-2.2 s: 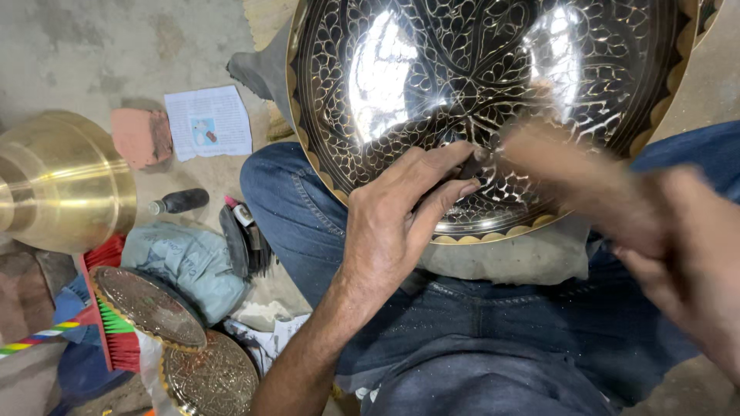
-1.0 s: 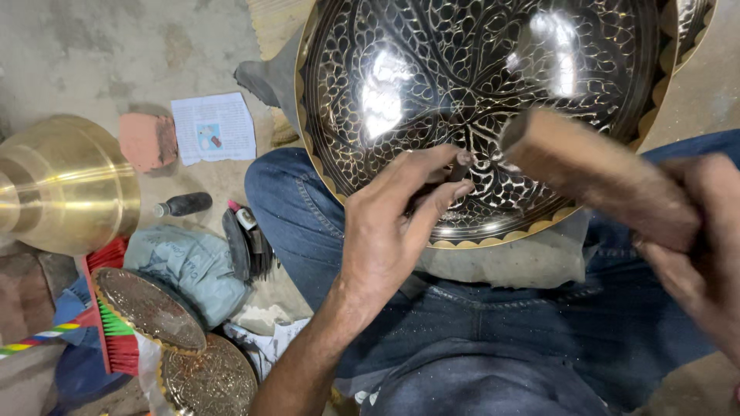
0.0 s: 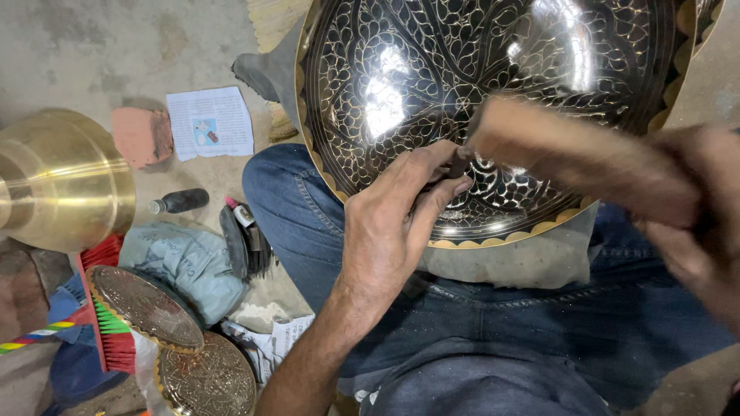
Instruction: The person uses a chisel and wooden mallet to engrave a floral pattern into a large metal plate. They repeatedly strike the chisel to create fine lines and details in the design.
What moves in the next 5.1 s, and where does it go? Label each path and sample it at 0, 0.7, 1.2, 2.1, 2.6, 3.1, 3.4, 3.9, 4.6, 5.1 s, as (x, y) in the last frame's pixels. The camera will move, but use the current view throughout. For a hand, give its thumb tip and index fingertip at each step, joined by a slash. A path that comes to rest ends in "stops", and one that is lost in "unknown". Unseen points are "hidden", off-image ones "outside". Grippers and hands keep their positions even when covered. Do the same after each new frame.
wooden mallet stick: (585, 159) (599, 175) (577, 178) (582, 184) (587, 189) (707, 187) (644, 167) (566, 188) (584, 173) (601, 162)
right hand: (629, 226)/(638, 169) (638, 227)/(640, 171) (634, 237)/(641, 179) (644, 247)/(654, 209) (652, 241)/(650, 199) (633, 240)/(630, 208) (636, 250)/(624, 222) (631, 235)/(622, 161) (648, 231)/(651, 176) (645, 217)/(654, 183)

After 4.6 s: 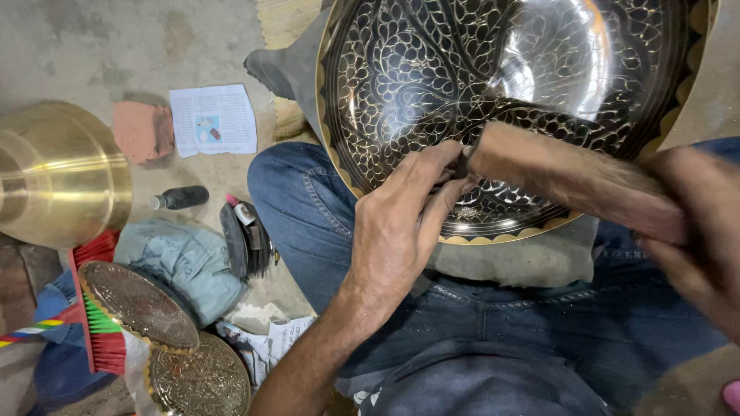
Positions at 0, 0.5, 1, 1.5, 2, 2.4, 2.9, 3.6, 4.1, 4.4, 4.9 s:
wooden mallet stick: (578, 180) (595, 169) (610, 155) (581, 194) (596, 192) (637, 161) (637, 146) (633, 162) (575, 193) (574, 207) (589, 191)
small metal chisel: (461, 163) (465, 164) (465, 164) (466, 167) (466, 169) (464, 168) (468, 169) (466, 171) (465, 173) (465, 175) (467, 181)
left hand: (461, 185)/(456, 144) (466, 186)/(456, 145) (466, 189)/(459, 147) (465, 190)/(457, 148) (461, 190)/(456, 148) (461, 190)/(453, 147) (465, 190)/(460, 150) (464, 191)/(458, 148) (463, 195)/(462, 153) (460, 197)/(459, 153) (455, 205)/(457, 163)
right hand: (639, 238)/(642, 185) (637, 223)/(645, 191) (625, 230)/(674, 145) (626, 250)/(634, 206) (635, 226)/(648, 215) (613, 240)/(612, 203) (634, 269)/(632, 221) (607, 237)/(593, 206) (610, 269)/(624, 224) (608, 269)/(625, 223) (610, 251)/(633, 203)

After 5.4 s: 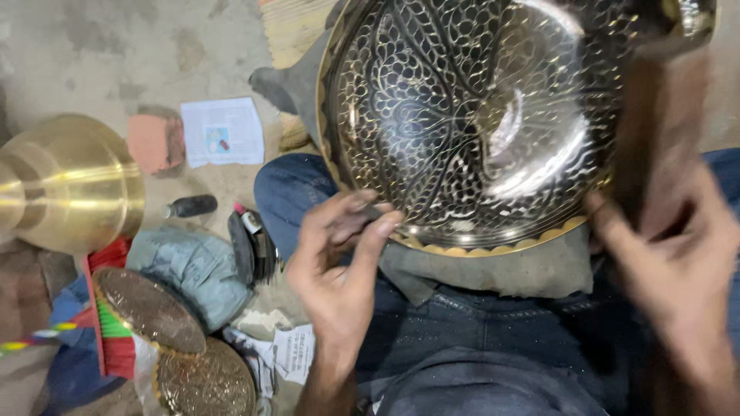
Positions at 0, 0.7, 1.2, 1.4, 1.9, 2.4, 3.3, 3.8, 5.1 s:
wooden mallet stick: (659, 139) (641, 176) (581, 203) (581, 200) (599, 190) (652, 180) (600, 208) (604, 209) (601, 217)
small metal chisel: (364, 216) (482, 177) (481, 189) (480, 192) (489, 183) (493, 184) (493, 188) (496, 190) (495, 197)
large black engraved plate with brass rim: (503, 86) (486, 96) stops
left hand: (382, 225)/(359, 198) (486, 200)/(477, 164) (482, 206)/(483, 168) (482, 206)/(480, 167) (486, 207)/(482, 167) (489, 207)/(486, 168) (490, 211)/(490, 170) (487, 217)/(489, 175) (487, 217)/(496, 177)
right hand: (598, 199)/(641, 184) (639, 240)/(671, 182) (623, 246)/(625, 187) (626, 243)/(625, 192) (647, 248)/(644, 217) (649, 228)/(643, 196) (647, 258)/(649, 225) (641, 258)/(638, 225) (622, 260)/(636, 223)

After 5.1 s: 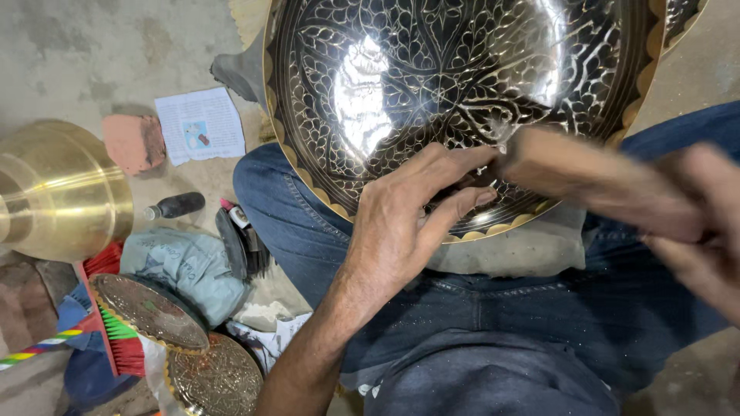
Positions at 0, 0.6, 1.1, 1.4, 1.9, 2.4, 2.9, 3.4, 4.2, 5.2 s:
wooden mallet stick: (604, 183) (606, 179) (581, 161) (586, 166) (601, 156) (703, 59) (644, 90) (545, 89) (535, 97) (541, 135)
small metal chisel: (488, 172) (459, 173) (464, 168) (463, 166) (470, 163) (447, 169) (439, 166) (434, 171) (435, 166) (432, 177)
left hand: (481, 193)/(488, 150) (462, 197)/(459, 158) (469, 191)/(456, 142) (466, 193)/(454, 144) (468, 185)/(458, 136) (464, 181)/(450, 147) (457, 184)/(432, 156) (444, 183)/(419, 157) stops
right hand: (626, 226)/(640, 186) (651, 214)/(658, 161) (630, 200)/(628, 147) (629, 214)/(622, 159) (637, 202)/(633, 156) (647, 148)/(650, 111) (638, 167)/(653, 126) (594, 97)/(581, 34) (601, 138)/(585, 75) (625, 162)/(602, 101)

